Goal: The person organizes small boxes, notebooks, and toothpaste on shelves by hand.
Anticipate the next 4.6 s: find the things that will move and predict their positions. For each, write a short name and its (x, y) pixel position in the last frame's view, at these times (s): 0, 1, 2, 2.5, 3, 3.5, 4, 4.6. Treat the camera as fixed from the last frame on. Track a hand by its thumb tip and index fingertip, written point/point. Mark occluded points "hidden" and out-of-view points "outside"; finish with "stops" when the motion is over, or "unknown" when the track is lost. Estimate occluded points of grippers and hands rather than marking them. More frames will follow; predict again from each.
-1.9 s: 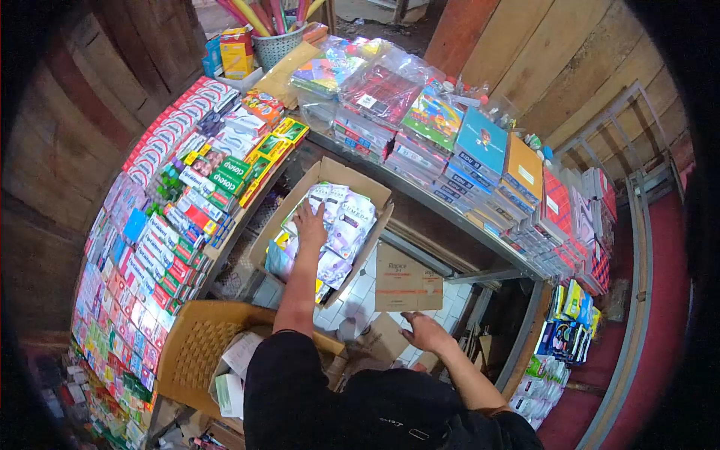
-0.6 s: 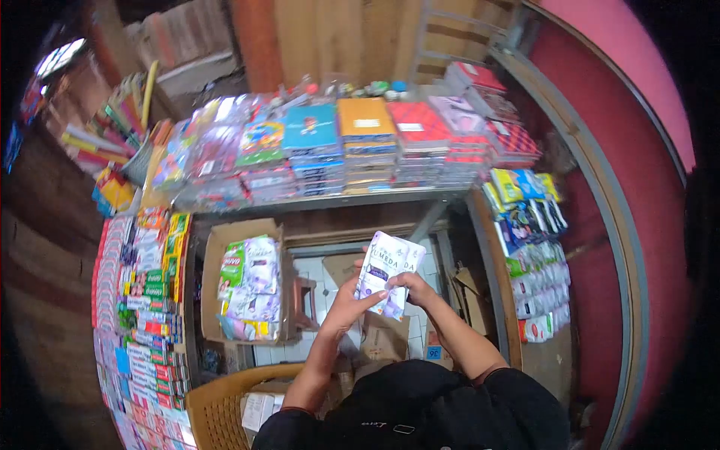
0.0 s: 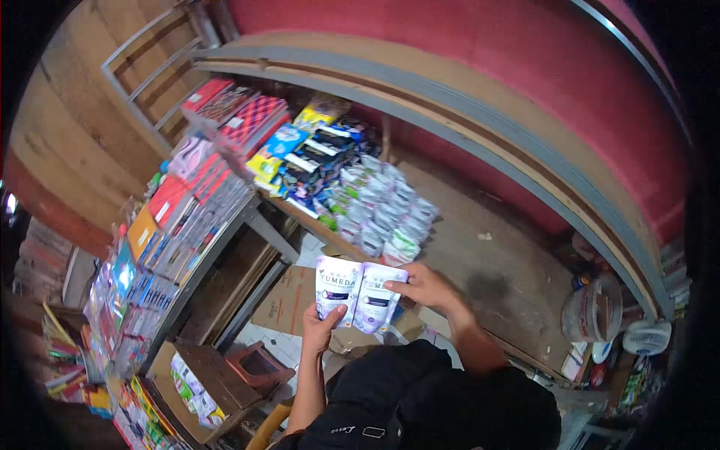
white and purple Yumeda pouch: (378, 298) (416, 185) (421, 196) (421, 196) (421, 196) (421, 196) (421, 196) hidden
white and purple Yumeda pouch: (336, 289) (321, 290) (365, 262) (439, 245) (460, 206) (430, 199) stops
left hand: (342, 307)/(340, 301) (326, 308)/(326, 299) (360, 276)/(363, 275) (420, 271)/(420, 265) (338, 309)/(341, 306) (323, 333)/(325, 329) (327, 331)/(328, 326) (301, 350)/(303, 346)
right hand: (387, 285)/(388, 287) (420, 183)/(422, 181) (421, 198)/(417, 194) (458, 236)/(446, 240) (465, 206)/(465, 207) (436, 201)/(435, 201) (440, 205)/(438, 196) (382, 244)/(377, 231)

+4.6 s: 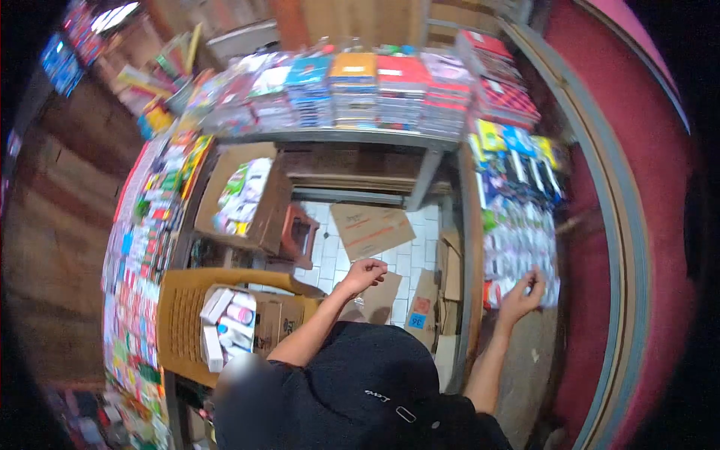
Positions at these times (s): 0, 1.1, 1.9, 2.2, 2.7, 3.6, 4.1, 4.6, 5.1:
blue and pink pouch: hidden (206, 188) (421, 267) (508, 312) (528, 339) (583, 271) (567, 263) (562, 261) (558, 260)
left hand: (383, 268)/(385, 267) (193, 198)/(195, 197) (409, 256)/(419, 267) (481, 302)/(489, 309) (501, 326)/(502, 328) (556, 278)/(559, 275) (572, 246)/(572, 254) (559, 250)/(557, 256) (409, 241)/(413, 245)
right hand: (527, 277)/(534, 267) (306, 218)/(305, 212) (465, 286)/(466, 270) (521, 332)/(517, 329) (540, 355)/(536, 355) (588, 278)/(597, 279) (565, 269)/(569, 263) (563, 270)/(566, 262) (555, 273)/(563, 269)

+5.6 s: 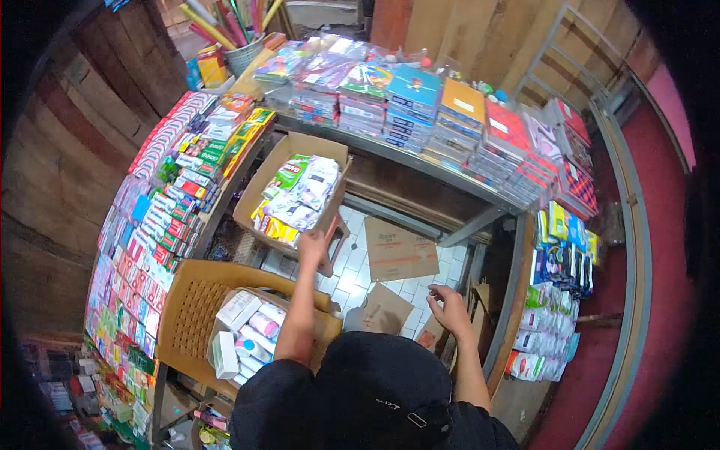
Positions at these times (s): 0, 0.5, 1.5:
white and purple Yumeda pouch: (292, 211) (303, 219) (487, 320)
left hand: (320, 232)/(317, 234) (289, 214)/(288, 224) (485, 302)/(482, 311)
right hand: (431, 299)/(432, 289) (416, 295)/(418, 285) (505, 323)/(495, 321)

